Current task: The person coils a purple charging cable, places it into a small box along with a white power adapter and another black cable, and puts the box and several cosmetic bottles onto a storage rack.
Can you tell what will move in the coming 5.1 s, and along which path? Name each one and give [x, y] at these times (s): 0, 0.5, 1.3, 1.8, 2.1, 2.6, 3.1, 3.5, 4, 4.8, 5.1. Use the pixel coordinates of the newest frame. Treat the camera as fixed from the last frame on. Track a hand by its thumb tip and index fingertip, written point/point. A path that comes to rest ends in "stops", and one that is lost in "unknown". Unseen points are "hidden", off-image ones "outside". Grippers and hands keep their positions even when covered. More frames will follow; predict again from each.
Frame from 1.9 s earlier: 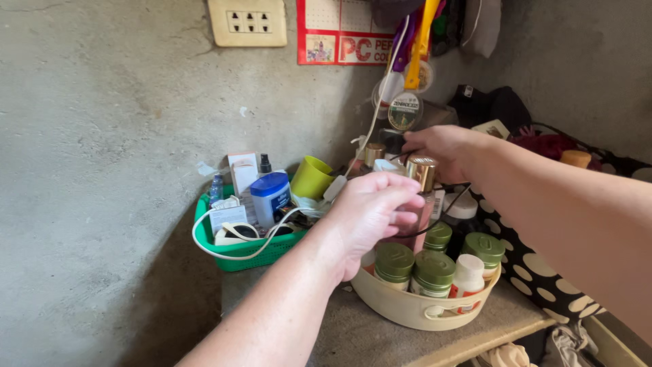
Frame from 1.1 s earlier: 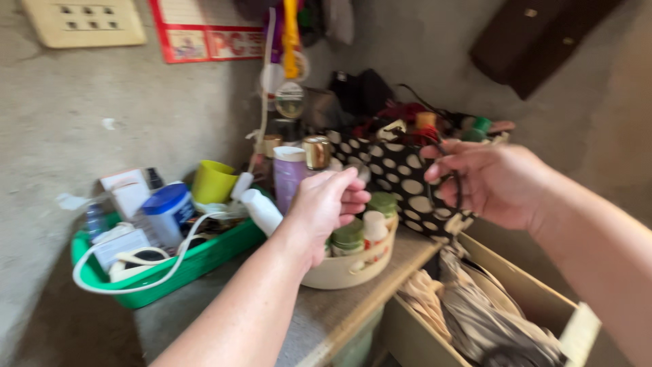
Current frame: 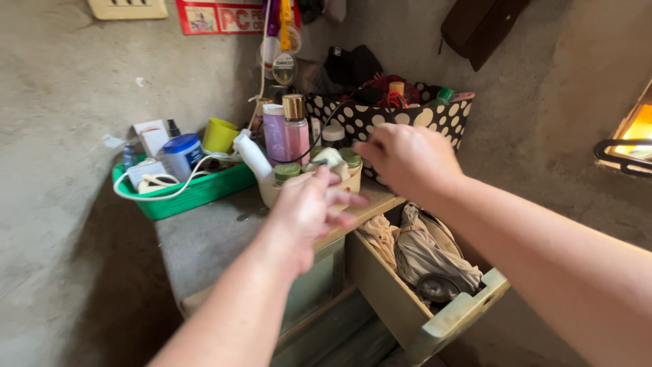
black cord with cream adapter: [324, 166] [271, 150] [303, 170] [332, 92] [343, 113] [338, 126] [324, 120] [236, 122] [162, 210] [249, 155] [297, 118]
small black pouch with strap: hidden hidden hidden hidden hidden [357, 101] [327, 99] [290, 95] [237, 233] [219, 232] [219, 232]
left hand: [323, 167]/[344, 177] [264, 131]/[283, 134] [279, 116]/[291, 128] [344, 87]/[355, 102] [352, 96]/[356, 113] [350, 128]/[344, 139] [337, 123]/[338, 141] [229, 135]/[243, 152] [188, 202]/[202, 217] [261, 147]/[273, 163] [305, 104]/[325, 117]
right hand: [358, 149]/[379, 153] [343, 180]/[340, 168] [400, 107]/[399, 108] [400, 85]/[377, 83] [366, 128]/[344, 130] [361, 109]/[368, 95] [352, 100]/[370, 90] [300, 113]/[293, 81] [235, 247]/[225, 220] [352, 103]/[343, 99] [323, 146]/[313, 149]

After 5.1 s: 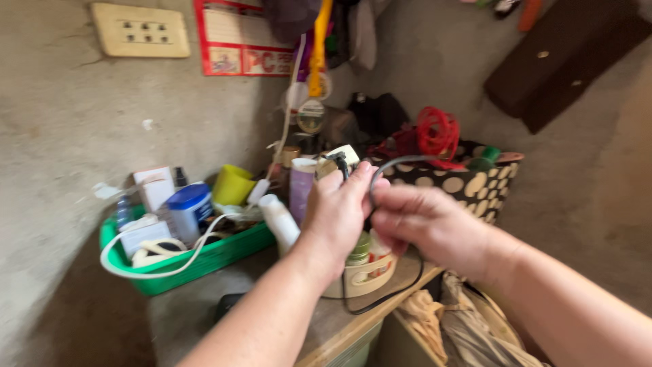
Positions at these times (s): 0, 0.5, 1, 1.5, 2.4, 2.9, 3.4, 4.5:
black cord with cream adapter: [351, 178] [371, 218] [342, 248] [371, 241] outside outside [604, 331] outside
left hand: [365, 164]/[384, 178] [392, 233]/[376, 256] [367, 273]/[366, 284] [395, 252]/[387, 259] outside outside [557, 265]/[577, 297] outside
right hand: [383, 214]/[370, 217] [442, 152]/[427, 178] [455, 143]/[446, 143] [519, 238]/[511, 246] outside/[607, 355] outside outside outside

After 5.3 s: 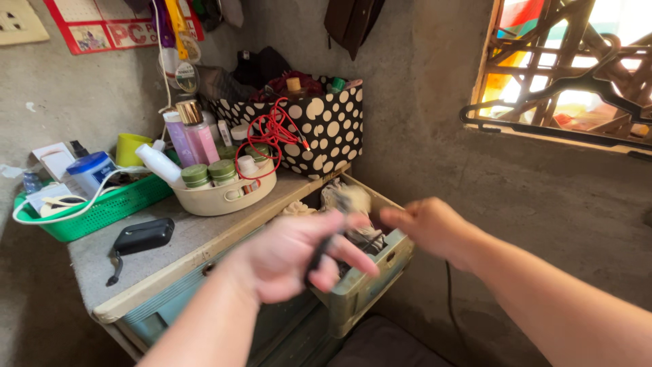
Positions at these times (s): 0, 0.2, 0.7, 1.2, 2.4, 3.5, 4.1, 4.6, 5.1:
black cord with cream adapter: [331, 234] [338, 212] [319, 177] [299, 162] [274, 205] [334, 167] [324, 141] [313, 122] [291, 75]
tangled red cable: [270, 133] [270, 133] [270, 133] [270, 133] [270, 133] [273, 138] [279, 140] [283, 118] [281, 79]
left hand: [334, 211]/[365, 225] [344, 193]/[368, 204] [316, 154]/[356, 169] [269, 124]/[302, 123] [266, 172]/[291, 199] [245, 164]/[250, 133] [265, 133]/[263, 132] [293, 104]/[298, 106] [263, 71]/[261, 59]
right hand: [385, 212]/[390, 228] [357, 187]/[343, 196] [388, 199]/[400, 214] [347, 236]/[339, 243] [273, 161]/[264, 206] [324, 142]/[336, 165] [332, 116]/[334, 140] [315, 99]/[324, 124] [289, 57]/[308, 64]

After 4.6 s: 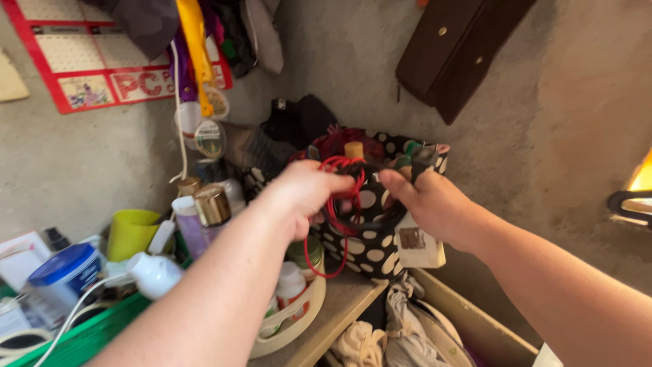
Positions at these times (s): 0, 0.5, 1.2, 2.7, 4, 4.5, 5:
black cord with cream adapter: [379, 204] [346, 131] [324, 155] [358, 177] hidden [340, 174] hidden
tangled red cable: [338, 199] [330, 139] [302, 164] [316, 146] [306, 148] [297, 154] [297, 154]
amber bottle with orange cap: [354, 155] [354, 155] [354, 155] hidden [396, 155] [415, 140] [212, 200]
white plastic bottle: [156, 275] [156, 275] [156, 275] [156, 275] [156, 275] [156, 275] [166, 267]
left hand: [351, 178]/[355, 178] [305, 124]/[302, 107] [292, 159]/[265, 135] [345, 163]/[354, 154] [352, 148]/[338, 135] [330, 198]/[328, 179] [204, 271]/[167, 256]
right hand: [386, 174]/[391, 203] [346, 112]/[367, 118] [324, 161]/[327, 152] [369, 155]/[363, 150] [420, 185]/[442, 156] [505, 164]/[493, 158] [297, 154]/[302, 144]

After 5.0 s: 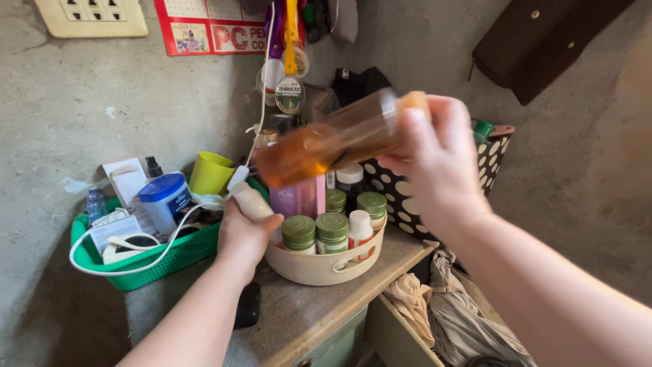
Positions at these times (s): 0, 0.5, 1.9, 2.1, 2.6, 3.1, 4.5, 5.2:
amber bottle with orange cap: [336, 140] [309, 156] [419, 136] [427, 136] [409, 128] [401, 127] [370, 121] [317, 131]
white plastic bottle: [253, 205] [259, 195] [271, 194] stops
left hand: [281, 214]/[247, 197] [282, 212]/[262, 185] [331, 201]/[330, 181] [346, 213]/[333, 194] [338, 218]/[323, 195] [330, 208]/[317, 178] [325, 220]/[315, 189] [261, 198]/[251, 203]
right hand: [414, 109]/[411, 103] [347, 114]/[365, 95] [467, 75]/[477, 75] [474, 75]/[479, 78] [452, 69]/[456, 69] [435, 70]/[440, 70] [398, 58]/[413, 58] [373, 49]/[364, 60]

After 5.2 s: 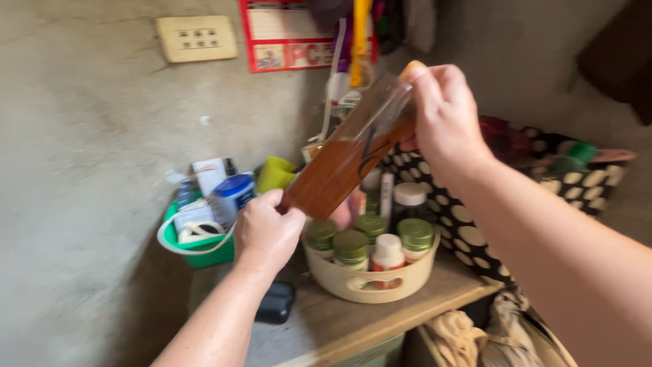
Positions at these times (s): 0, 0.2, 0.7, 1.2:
amber bottle with orange cap: [351, 148] [312, 144] [285, 219] [284, 227]
left hand: [302, 204]/[295, 208] [265, 227]/[263, 225] [288, 251]/[277, 229] [270, 195]/[264, 182]
right hand: [417, 68]/[413, 78] [360, 80]/[368, 88] [279, 177]/[301, 167] [293, 186]/[311, 147]

